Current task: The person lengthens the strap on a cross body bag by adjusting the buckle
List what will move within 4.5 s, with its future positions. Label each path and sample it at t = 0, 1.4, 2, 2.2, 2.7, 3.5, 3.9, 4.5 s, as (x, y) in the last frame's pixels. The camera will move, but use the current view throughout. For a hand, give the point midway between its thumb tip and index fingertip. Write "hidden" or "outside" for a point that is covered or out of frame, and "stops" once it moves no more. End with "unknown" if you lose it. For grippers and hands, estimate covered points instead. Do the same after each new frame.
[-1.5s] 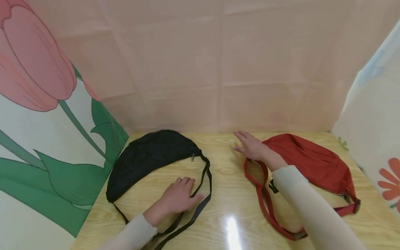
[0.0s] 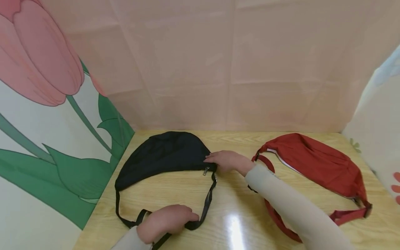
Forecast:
black cross body bag: (166, 155) (178, 153) (177, 152) stops
left hand: (198, 225) (177, 188) (192, 173) (209, 170) (215, 169) stops
right hand: (219, 163) (228, 181) (223, 167) (223, 165) (223, 164) (225, 165) stops

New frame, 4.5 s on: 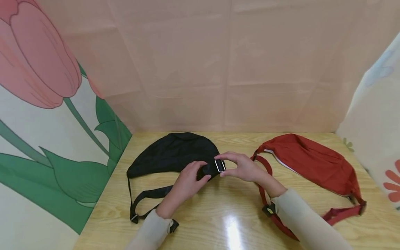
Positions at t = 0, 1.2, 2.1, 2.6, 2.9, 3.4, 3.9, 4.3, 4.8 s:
left hand: (216, 170) (219, 169) (221, 169) (220, 167) (220, 166) (221, 166) (224, 165) stops

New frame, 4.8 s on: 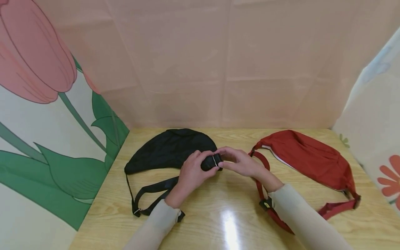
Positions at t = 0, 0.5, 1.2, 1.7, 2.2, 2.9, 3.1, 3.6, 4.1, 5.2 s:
right hand: (224, 159) (225, 159) (227, 156) (225, 157) (229, 157) (230, 157) (231, 155) (230, 157) (228, 160) (229, 161)

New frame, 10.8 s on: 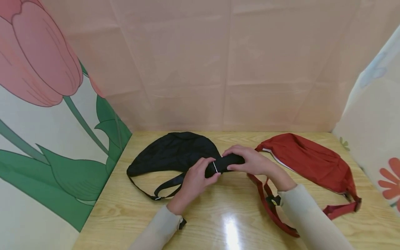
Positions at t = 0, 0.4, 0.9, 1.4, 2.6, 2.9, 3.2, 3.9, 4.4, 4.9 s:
left hand: (225, 167) (225, 167) (225, 168) (225, 167) (225, 171) (223, 174) (222, 175) (222, 180) (222, 186) (219, 186)
right hand: (232, 163) (231, 163) (230, 166) (230, 165) (232, 168) (233, 169) (233, 169) (230, 164) (222, 161) (221, 165)

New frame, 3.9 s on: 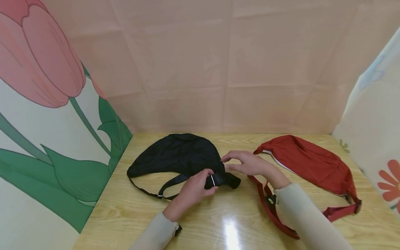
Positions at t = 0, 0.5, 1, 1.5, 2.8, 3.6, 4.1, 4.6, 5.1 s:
left hand: (223, 181) (222, 187) (220, 187) (209, 177) (198, 158) (196, 158) (197, 160) (194, 160) (193, 159)
right hand: (231, 165) (222, 162) (221, 166) (223, 165) (216, 169) (219, 161) (217, 162) (221, 162) (223, 163)

